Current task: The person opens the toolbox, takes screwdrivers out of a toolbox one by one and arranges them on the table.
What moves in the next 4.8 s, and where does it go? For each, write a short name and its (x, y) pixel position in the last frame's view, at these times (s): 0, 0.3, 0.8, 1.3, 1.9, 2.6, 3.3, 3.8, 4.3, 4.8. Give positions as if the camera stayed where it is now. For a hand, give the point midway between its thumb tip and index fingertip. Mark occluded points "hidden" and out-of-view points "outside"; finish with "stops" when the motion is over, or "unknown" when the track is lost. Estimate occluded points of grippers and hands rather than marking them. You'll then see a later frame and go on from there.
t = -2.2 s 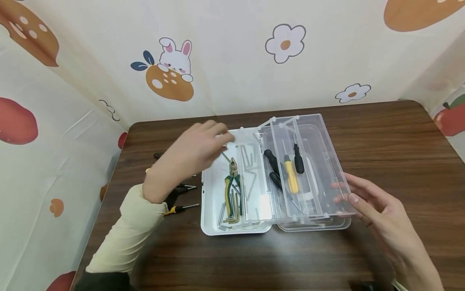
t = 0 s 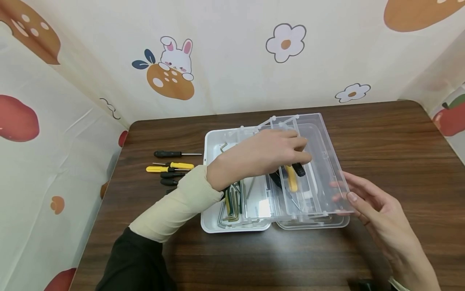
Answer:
white toolbox with clear lid: (276, 176) (276, 176) (276, 176) (276, 176) (276, 176) (276, 176) (276, 176) (276, 176) (275, 175) (286, 175)
short black screwdriver: (297, 167) (279, 157) (227, 141) (192, 146) (177, 157) (178, 160) (175, 161) stops
left hand: (296, 157) (273, 149) (223, 142) (191, 148) (176, 158) (174, 161) (191, 162) (205, 180) (206, 191) (214, 192)
right hand: (347, 186) (348, 186) (347, 186) (347, 186) (346, 186) (347, 186) (359, 179) (348, 183) (337, 191) (352, 192)

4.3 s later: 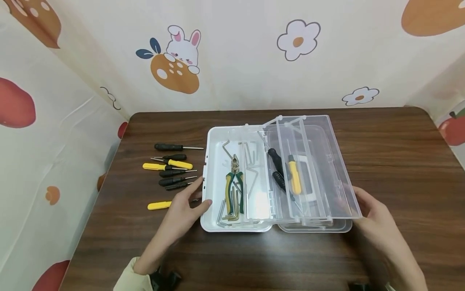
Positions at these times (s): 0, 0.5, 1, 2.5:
white toolbox with clear lid: (278, 176) (290, 176) (309, 172) (312, 177)
left hand: (206, 189) (215, 190) (227, 191) (235, 190)
right hand: (340, 196) (356, 197) (391, 192) (398, 186)

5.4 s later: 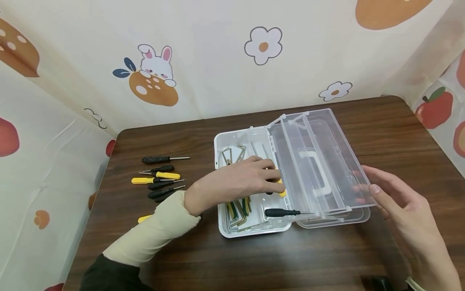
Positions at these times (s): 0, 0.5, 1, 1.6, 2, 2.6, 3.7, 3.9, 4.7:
thick-handled black screwdriver: (267, 180) (253, 171) (196, 169) (177, 180) (180, 177) (180, 179) (173, 178) stops
slim black screwdriver: (281, 213) (281, 213) (281, 213) (281, 213) (281, 213) (281, 213) (284, 213) (286, 208) (279, 193)
left hand: (275, 192) (260, 184) (202, 173) (178, 182) (184, 177) (189, 174) (280, 216) (278, 210) (269, 192)

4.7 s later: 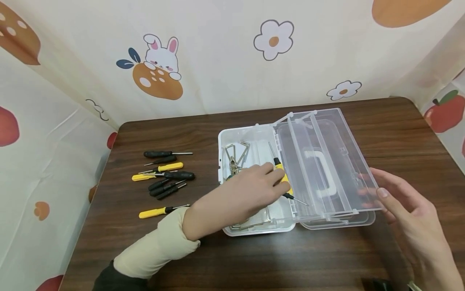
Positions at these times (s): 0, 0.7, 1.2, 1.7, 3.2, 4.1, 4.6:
slim black screwdriver: (283, 193) (199, 170) (173, 190) (174, 195) hidden (171, 198) (171, 198)
left hand: (275, 192) (200, 173) (172, 194) (172, 199) (240, 178) (283, 185) (278, 184)

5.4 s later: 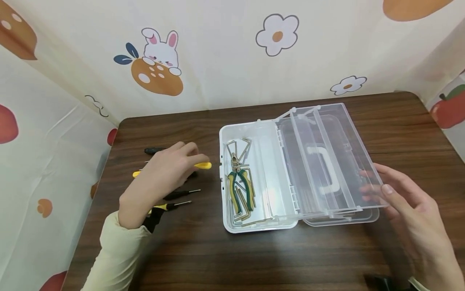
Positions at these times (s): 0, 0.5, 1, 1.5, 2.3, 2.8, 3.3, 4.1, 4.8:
white toolbox with clear lid: (297, 169) (297, 169) (297, 169) (297, 169) (298, 170) (299, 168) (301, 168) (296, 168) (267, 171)
yellow-handled screwdriver: (196, 165) (180, 184) (181, 189) (182, 190) (170, 196) stops
left hand: (201, 169) (184, 186) (184, 190) (186, 184) (221, 176) (224, 178) stops
right hand: (382, 178) (382, 179) (381, 178) (383, 178) (390, 189) (368, 202) (376, 197) (372, 192) (278, 220)

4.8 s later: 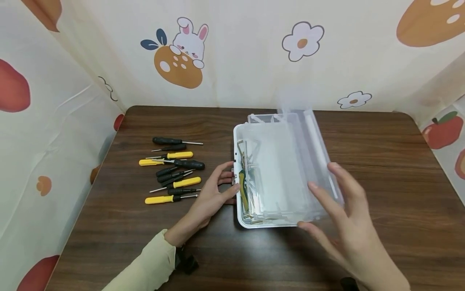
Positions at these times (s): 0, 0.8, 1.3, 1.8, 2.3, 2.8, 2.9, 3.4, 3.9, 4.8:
white toolbox with clear lid: (285, 167) (275, 169) (273, 169) (275, 170) (274, 175) (277, 170) (277, 169) (272, 154) (269, 148) (268, 148)
left hand: (237, 174) (234, 170) (237, 172) (230, 140) (254, 126) (241, 131) (238, 132) (228, 141) (232, 140) (234, 143)
right hand: (307, 206) (259, 212) (250, 213) (251, 215) (260, 223) (293, 214) (301, 210) (329, 172) (323, 167) (273, 191)

